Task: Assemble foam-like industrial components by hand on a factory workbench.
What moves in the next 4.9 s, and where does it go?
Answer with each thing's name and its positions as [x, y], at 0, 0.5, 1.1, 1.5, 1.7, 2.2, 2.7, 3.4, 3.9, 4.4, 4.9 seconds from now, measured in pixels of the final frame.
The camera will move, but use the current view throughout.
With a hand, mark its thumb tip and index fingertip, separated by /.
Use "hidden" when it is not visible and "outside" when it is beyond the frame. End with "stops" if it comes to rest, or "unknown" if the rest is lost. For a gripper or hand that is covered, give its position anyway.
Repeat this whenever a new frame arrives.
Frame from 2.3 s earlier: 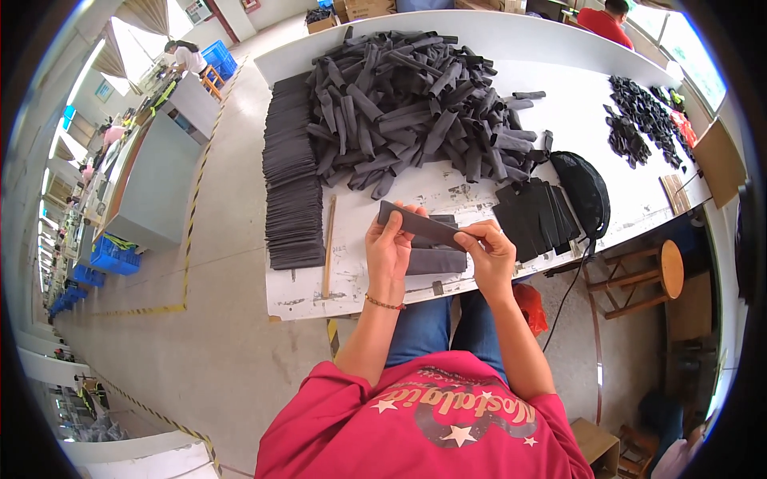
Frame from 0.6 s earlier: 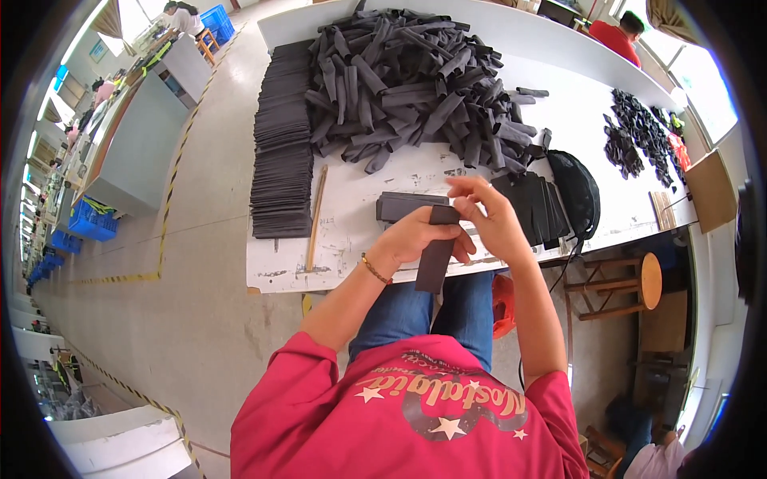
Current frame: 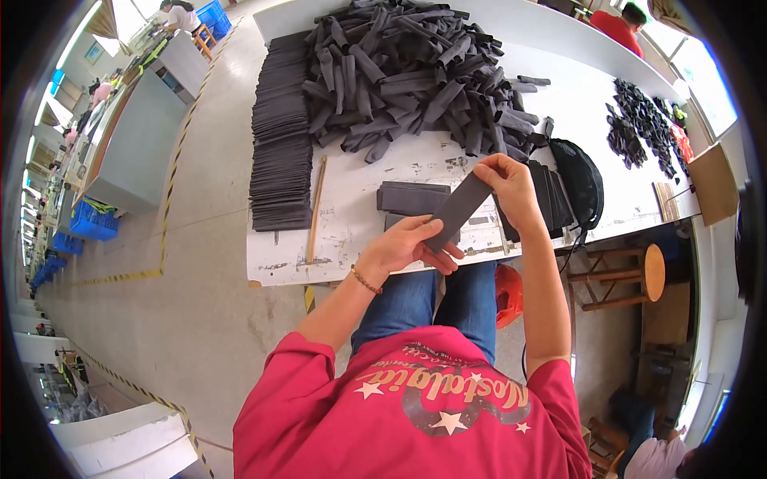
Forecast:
dark gray fabric sleeve: [458, 210] [467, 197] [432, 212] [428, 219] [428, 221] [445, 220] [460, 206] [447, 199] [436, 194] [439, 186] [421, 188]
left hand: [440, 221]/[454, 234] [435, 218]/[447, 219] [424, 182]/[429, 181] [421, 178]/[430, 177] [424, 183]/[433, 181] [433, 187]/[439, 189] [458, 172]/[468, 170] [430, 147]/[443, 143] [401, 146]/[414, 142] [399, 155]/[409, 150] [382, 177]/[394, 188]
right hand: [477, 168]/[476, 170] [467, 196]/[461, 189] [461, 213]/[441, 217] [446, 224]/[440, 224] [444, 224]/[439, 228] [444, 225]/[440, 230] [474, 208]/[472, 206] [474, 206]/[472, 207] [478, 197]/[462, 204] [461, 206]/[468, 191] [448, 204]/[454, 188]

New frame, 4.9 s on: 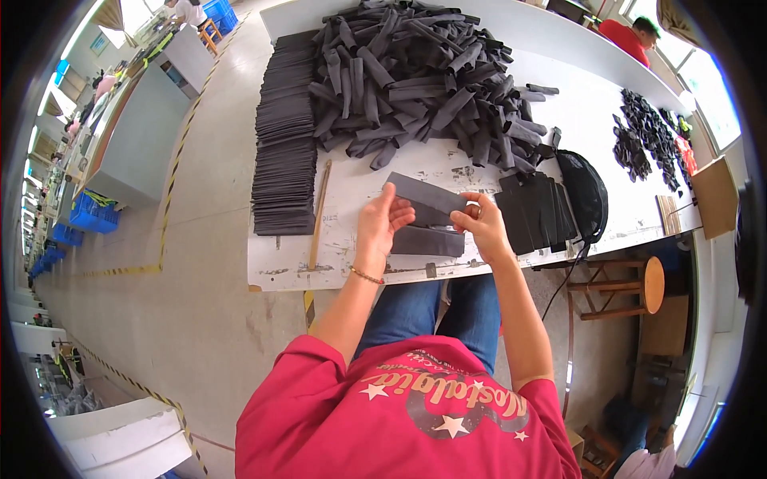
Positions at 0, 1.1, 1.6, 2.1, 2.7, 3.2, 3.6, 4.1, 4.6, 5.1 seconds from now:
dark gray fabric sleeve: [427, 196] [424, 205] [417, 198] [419, 207] [443, 215] stops
dark gray fabric sleeve: hidden hidden hidden hidden hidden [357, 124] [351, 137] [368, 149] [431, 176] [439, 182]
black foam insert strip: hidden hidden hidden hidden [508, 225] [482, 233] [482, 255] [481, 247] [511, 219] [501, 234]
left hand: [387, 184]/[399, 195] [394, 197]/[390, 199] [400, 196]/[386, 183] [404, 202]/[398, 191] [368, 100]/[353, 101] [341, 117]/[346, 110] [347, 136]/[338, 128] [367, 146]/[370, 145] [439, 165]/[440, 167] [451, 187]/[441, 168]
right hand: [453, 214]/[460, 197] [453, 219]/[458, 200] [446, 202]/[446, 190] [444, 209]/[443, 201] [508, 222]/[517, 221] [473, 251]/[482, 242] [477, 266]/[480, 263] [478, 256]/[483, 254] [503, 227]/[517, 222] [494, 242]/[501, 218]

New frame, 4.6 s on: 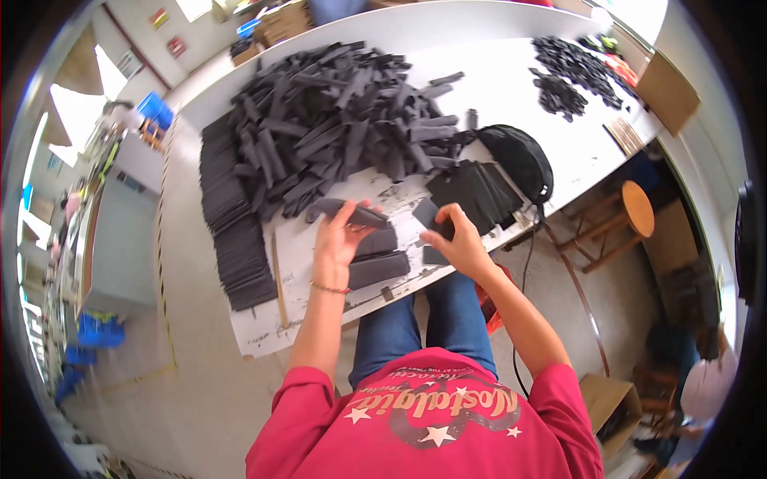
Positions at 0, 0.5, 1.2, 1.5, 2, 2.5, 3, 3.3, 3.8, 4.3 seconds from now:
dark gray fabric sleeve: [350, 213] [359, 215] [341, 218] [333, 217] [350, 221] [335, 219] [321, 232] [328, 234] [340, 236] [336, 240]
black foam insert strip: [436, 220] [428, 239] [406, 237] [418, 217] [401, 228] [399, 228] [381, 241] [387, 242] hidden hidden
left hand: [351, 201]/[356, 201] [371, 215]/[360, 201] [351, 216]/[340, 201] [337, 213]/[337, 204] [352, 214]/[356, 207] [358, 215]/[354, 198] [355, 219]/[371, 211] [363, 222]/[380, 215] [344, 214]/[360, 205] [353, 222]/[367, 213]
right hand: [432, 231]/[443, 221] [425, 249]/[422, 225] [394, 237]/[392, 218] [416, 228]/[414, 206] [405, 235]/[397, 222] [392, 242]/[387, 212] [390, 253]/[387, 238] [389, 257]/[388, 240] [401, 248]/[401, 240] [394, 251]/[394, 245]

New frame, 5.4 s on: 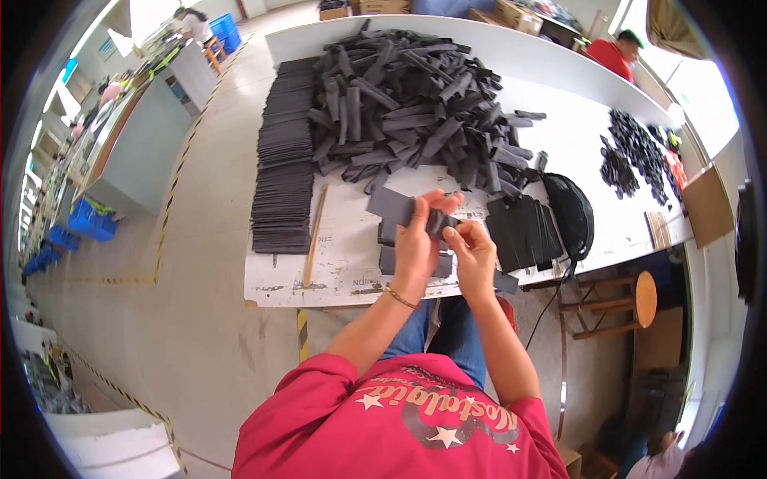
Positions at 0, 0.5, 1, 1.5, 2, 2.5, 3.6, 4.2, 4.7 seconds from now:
dark gray fabric sleeve: [411, 212] [424, 225] [416, 261] stops
black foam insert strip: [503, 281] [503, 281] [503, 281] [493, 279] [490, 237] [485, 240] [466, 259] [457, 249] [454, 242]
dark gray fabric sleeve: hidden hidden hidden [381, 163] [374, 180] [414, 203] [395, 204] [405, 212] [405, 215]
left hand: [418, 199]/[439, 193] [391, 197]/[403, 196] [337, 191]/[339, 186] [381, 163]/[378, 160] [369, 179]/[370, 182] [417, 210]/[416, 199] [400, 199]/[405, 202] [412, 209]/[414, 205] [427, 221]/[425, 207]
right hand: [448, 234]/[452, 237] [452, 235]/[455, 235] [443, 259]/[451, 255] [478, 302]/[485, 278] [488, 241]/[496, 228] [468, 253]/[481, 236] [453, 273]/[459, 255] [444, 257]/[452, 238] [446, 250]/[452, 233]

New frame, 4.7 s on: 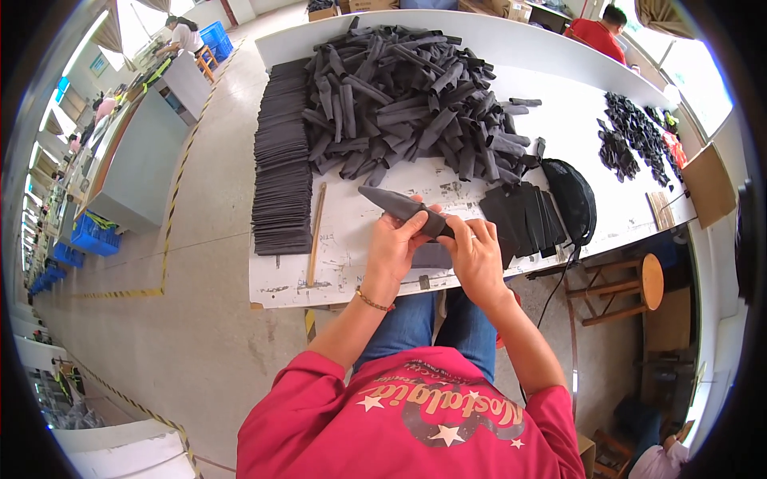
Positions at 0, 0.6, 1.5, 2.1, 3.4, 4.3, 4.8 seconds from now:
black foam insert strip: [449, 230] [435, 245] hidden hidden hidden hidden hidden
dark gray fabric sleeve: [401, 208] [391, 215] [404, 215] [396, 214] [401, 228] [415, 227] [422, 227]
left hand: [423, 213]/[421, 199] [425, 212]/[441, 210] [414, 203]/[431, 194] [402, 198]/[420, 188] [369, 208]/[378, 203] [385, 211]/[392, 216] [401, 217]/[406, 219]
right hand: [445, 241]/[449, 222] [435, 257]/[441, 238] [450, 241]/[454, 236] [435, 229]/[443, 229] [435, 231]/[439, 235] [453, 251]/[444, 235] [444, 241]/[441, 235]

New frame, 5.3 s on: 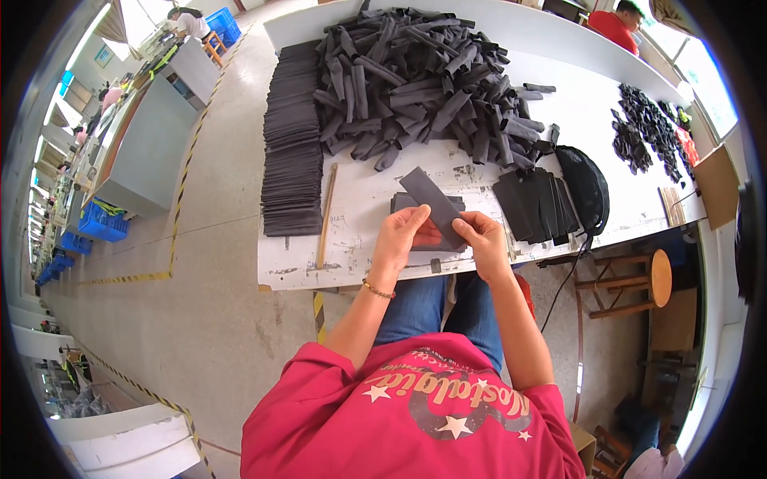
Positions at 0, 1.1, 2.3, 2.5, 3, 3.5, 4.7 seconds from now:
dark gray fabric sleeve: [435, 207] [442, 232] stops
dark gray fabric sleeve: hidden hidden [412, 139] [410, 145] [431, 166] [442, 177] [443, 179]
black foam insert strip: hidden hidden [494, 258] [514, 233] [490, 218] [486, 225] [492, 212]
left hand: [427, 209]/[434, 217] [388, 187]/[384, 186] [414, 124]/[407, 131] [402, 137]/[406, 137] [431, 161]/[434, 160] [450, 171]/[449, 171] [449, 173]/[448, 167]
right hand: [457, 221]/[453, 217] [492, 220]/[497, 216] [496, 271]/[494, 253] [518, 243]/[516, 227] [482, 232]/[494, 222] [479, 234]/[482, 217] [485, 220]/[492, 197]

